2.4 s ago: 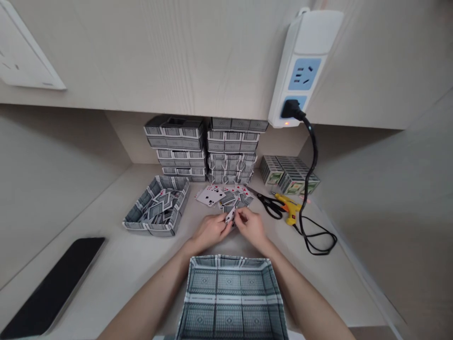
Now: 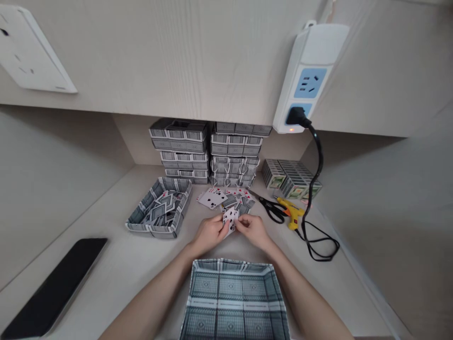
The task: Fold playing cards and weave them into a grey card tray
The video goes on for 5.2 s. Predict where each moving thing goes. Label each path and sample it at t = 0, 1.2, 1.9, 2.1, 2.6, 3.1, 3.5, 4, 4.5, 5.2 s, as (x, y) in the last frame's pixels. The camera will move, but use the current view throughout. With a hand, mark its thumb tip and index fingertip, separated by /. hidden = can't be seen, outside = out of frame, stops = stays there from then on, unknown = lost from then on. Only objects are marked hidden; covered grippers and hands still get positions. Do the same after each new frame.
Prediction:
left hand: (229, 225)/(225, 233) (226, 222)/(222, 233) (226, 219)/(224, 232) (226, 217)/(226, 231) (230, 220)/(228, 235) (233, 223)/(227, 237) (234, 222)/(234, 229) (228, 216)/(227, 220) (226, 217)/(225, 214) (226, 216)/(226, 205)
right hand: (236, 223)/(236, 228) (236, 223)/(234, 226) (236, 220)/(236, 226) (240, 213)/(233, 226) (233, 222)/(235, 233) (235, 218)/(236, 229) (239, 217)/(236, 221) (237, 217)/(231, 216) (237, 217)/(237, 216) (237, 216)/(236, 215)

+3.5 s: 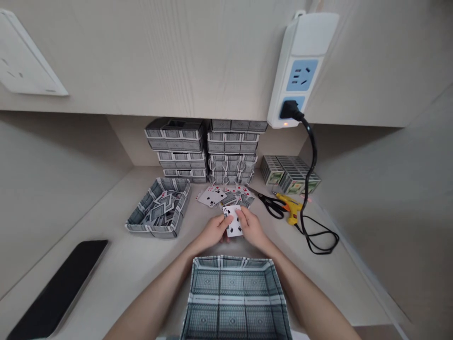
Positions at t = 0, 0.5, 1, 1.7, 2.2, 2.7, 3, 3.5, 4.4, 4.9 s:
left hand: (233, 219)/(233, 226) (227, 213)/(227, 217) (225, 214)/(225, 212) (225, 213)/(225, 202) (225, 213)/(223, 200) (224, 214)/(223, 200) (223, 214)/(223, 201) (224, 213)/(221, 201) (224, 214)/(223, 203) (225, 215)/(224, 205)
right hand: (238, 213)/(235, 218) (236, 214)/(231, 213) (236, 214)/(237, 213) (236, 213)/(236, 211) (237, 213)/(233, 205) (236, 213)/(234, 201) (235, 214)/(234, 201) (234, 216)/(233, 200) (234, 215)/(232, 210) (234, 215)/(232, 210)

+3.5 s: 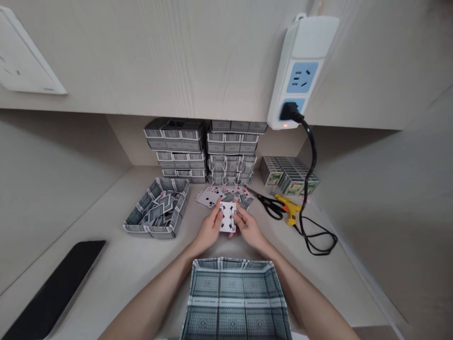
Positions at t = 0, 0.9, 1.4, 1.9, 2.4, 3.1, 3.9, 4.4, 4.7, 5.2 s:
six of spades playing card: (227, 217) (227, 220) (227, 220) (227, 221) (227, 221) (227, 222) (226, 223) (226, 225) stops
left hand: (223, 214)/(220, 201) (223, 214)/(222, 204) (224, 215)/(223, 206) (224, 216)/(224, 207) (224, 215)/(224, 205) (224, 215)/(225, 206) (223, 214)/(224, 213) (223, 214)/(225, 211) (220, 216)/(225, 214) (220, 217)/(224, 215)
right hand: (233, 216)/(232, 201) (233, 216)/(231, 210) (233, 216)/(231, 211) (232, 216)/(231, 211) (233, 216)/(230, 213) (234, 215)/(232, 213) (234, 215)/(233, 212) (233, 215)/(234, 216) (233, 217)/(235, 218) (237, 211)/(228, 223)

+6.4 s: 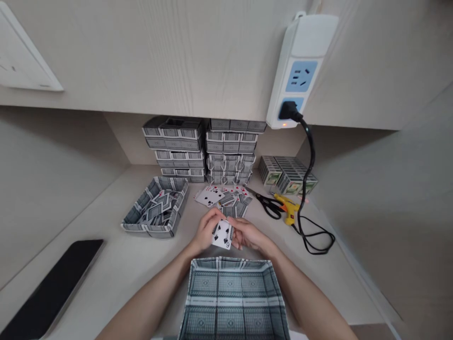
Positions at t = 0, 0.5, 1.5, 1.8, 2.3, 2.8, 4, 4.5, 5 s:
six of spades playing card: (222, 234) (221, 227) (220, 233) (220, 232) (220, 231) (226, 214) (224, 225) (225, 214) (223, 221)
left hand: (220, 217)/(223, 220) (221, 212)/(222, 219) (226, 216)/(229, 217) (226, 216)/(229, 215) (226, 216)/(228, 220) (226, 216)/(223, 218) (223, 214)/(222, 220) (222, 215)/(223, 209) (218, 215)/(218, 218)
right hand: (230, 219)/(227, 233) (230, 217)/(225, 227) (224, 222)/(219, 223) (224, 223)/(219, 224) (224, 223)/(221, 229) (234, 213)/(230, 217) (228, 222)/(226, 217) (233, 216)/(232, 209) (231, 216)/(232, 217)

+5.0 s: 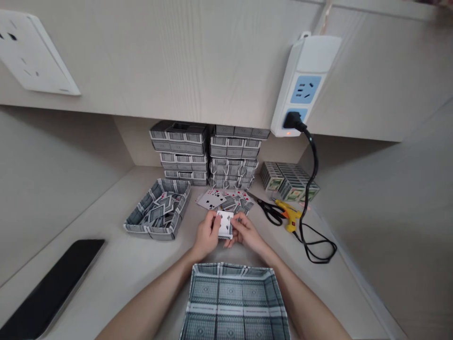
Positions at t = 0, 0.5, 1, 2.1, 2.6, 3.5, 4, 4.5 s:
six of spades playing card: (225, 225) (225, 226) (224, 227) (228, 234) stops
left hand: (220, 218)/(220, 221) (219, 219)/(220, 217) (218, 220)/(220, 220) (223, 225)/(225, 226) (223, 227)/(226, 228) (227, 224)/(231, 224) (226, 222)/(226, 233) (228, 224)/(231, 228)
right hand: (233, 221)/(234, 221) (233, 221)/(232, 219) (234, 223)/(232, 221) (232, 223)/(223, 237) (231, 221)/(221, 238) (234, 222)/(226, 238) (234, 221)/(222, 232) (232, 223)/(221, 233)

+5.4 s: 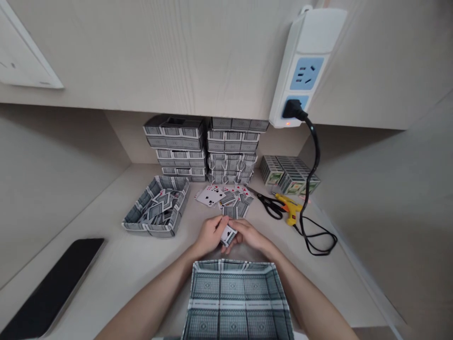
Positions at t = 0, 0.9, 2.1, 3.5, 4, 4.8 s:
six of spades playing card: (228, 235) (228, 232) (226, 218) (229, 225) (237, 214) (238, 214)
grey-backed playing card: hidden hidden hidden hidden (215, 210) (227, 215)
left hand: (228, 220)/(229, 229) (226, 221)/(231, 219) (224, 217)/(224, 206) (222, 218)/(233, 213) (217, 213)/(217, 207) (224, 224)/(222, 230)
right hand: (229, 224)/(222, 233) (228, 222)/(218, 230) (228, 220)/(227, 220) (231, 223)/(228, 215) (246, 205)/(235, 208) (240, 210)/(239, 206)

